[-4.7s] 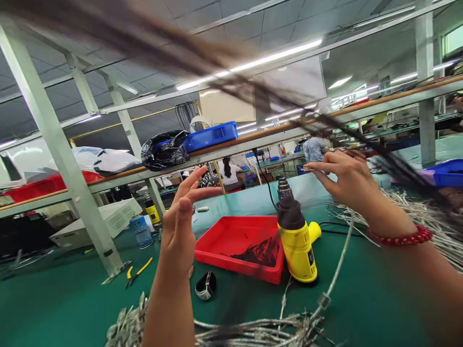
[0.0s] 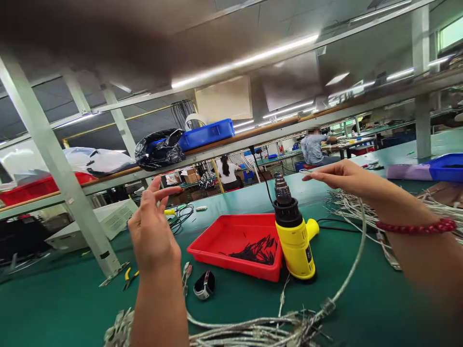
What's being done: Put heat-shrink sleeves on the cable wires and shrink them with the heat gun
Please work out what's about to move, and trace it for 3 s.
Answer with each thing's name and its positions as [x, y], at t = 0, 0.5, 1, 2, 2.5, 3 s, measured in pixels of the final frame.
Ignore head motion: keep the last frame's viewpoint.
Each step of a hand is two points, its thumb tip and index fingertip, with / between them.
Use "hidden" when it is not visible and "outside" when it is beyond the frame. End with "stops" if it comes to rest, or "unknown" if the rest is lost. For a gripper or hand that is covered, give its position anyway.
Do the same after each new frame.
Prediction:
silver braided cable: hidden [342, 276] [344, 275] [347, 276] [352, 276] [352, 277]
left hand: [152, 188]/[171, 194] [97, 205]/[161, 198] [102, 204]/[161, 200] [101, 203]/[159, 202] [100, 202]/[158, 200] [103, 203]/[155, 203]

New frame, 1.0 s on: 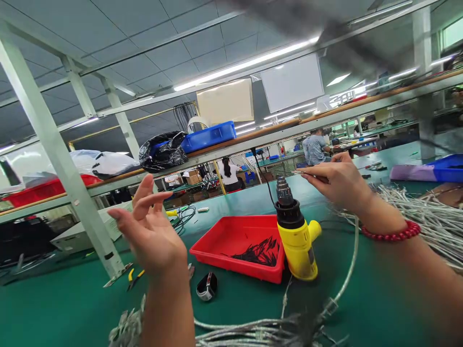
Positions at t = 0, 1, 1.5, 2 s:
right hand: [303, 175]/[295, 173] [308, 176]/[300, 174] stops

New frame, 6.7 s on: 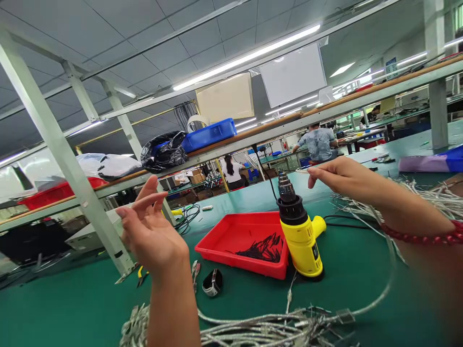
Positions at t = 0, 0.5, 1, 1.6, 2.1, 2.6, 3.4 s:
silver braided cable: [386, 286] [382, 291] [377, 288] [367, 288] [361, 304] [274, 249] [244, 226]
left hand: [119, 206]/[162, 199] [119, 205]/[162, 198] [119, 205]/[160, 199] [121, 204]/[163, 199] [162, 191]/[188, 184] [203, 223]/[244, 226] [248, 239]/[248, 222]
right hand: [302, 170]/[310, 190] [304, 164]/[312, 183] [295, 166]/[305, 185] [291, 170]/[303, 187] [280, 225]/[283, 242] [286, 253]/[276, 255] [250, 236]/[263, 291]

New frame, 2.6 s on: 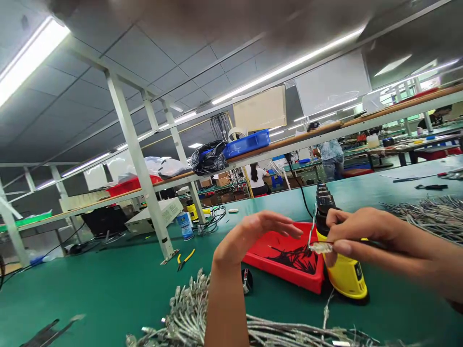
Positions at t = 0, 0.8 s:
silver braided cable: [323, 248] [296, 225]
left hand: [259, 218]/[295, 225] [304, 234]/[300, 221]
right hand: [338, 252]/[325, 254] [302, 233]/[311, 283]

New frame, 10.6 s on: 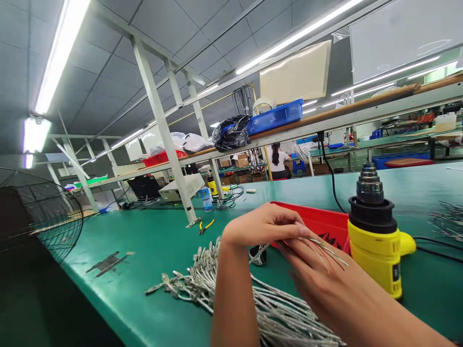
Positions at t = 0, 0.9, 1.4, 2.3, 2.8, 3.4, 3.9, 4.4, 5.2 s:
silver braided cable: [259, 253] [251, 273] [306, 268] [311, 281] [347, 284] [354, 287] stops
black heat-shrink sleeve: hidden hidden hidden hidden [362, 205] [396, 188] [400, 183] [372, 190] [345, 194]
left hand: [310, 236]/[304, 246] [172, 189]/[178, 232] [288, 187]/[291, 203] [286, 191]/[296, 207] [349, 207]/[346, 205] [364, 219]/[347, 214] [364, 222]/[353, 212] [366, 215]/[351, 209] [357, 244]/[352, 244]
right hand: [298, 272]/[272, 246] [314, 259]/[319, 266] [306, 254]/[309, 262] [310, 235]/[299, 233] [373, 204]/[390, 189] [374, 196]/[380, 201] [389, 182]/[389, 195] [364, 193]/[361, 201] [331, 211]/[335, 213]

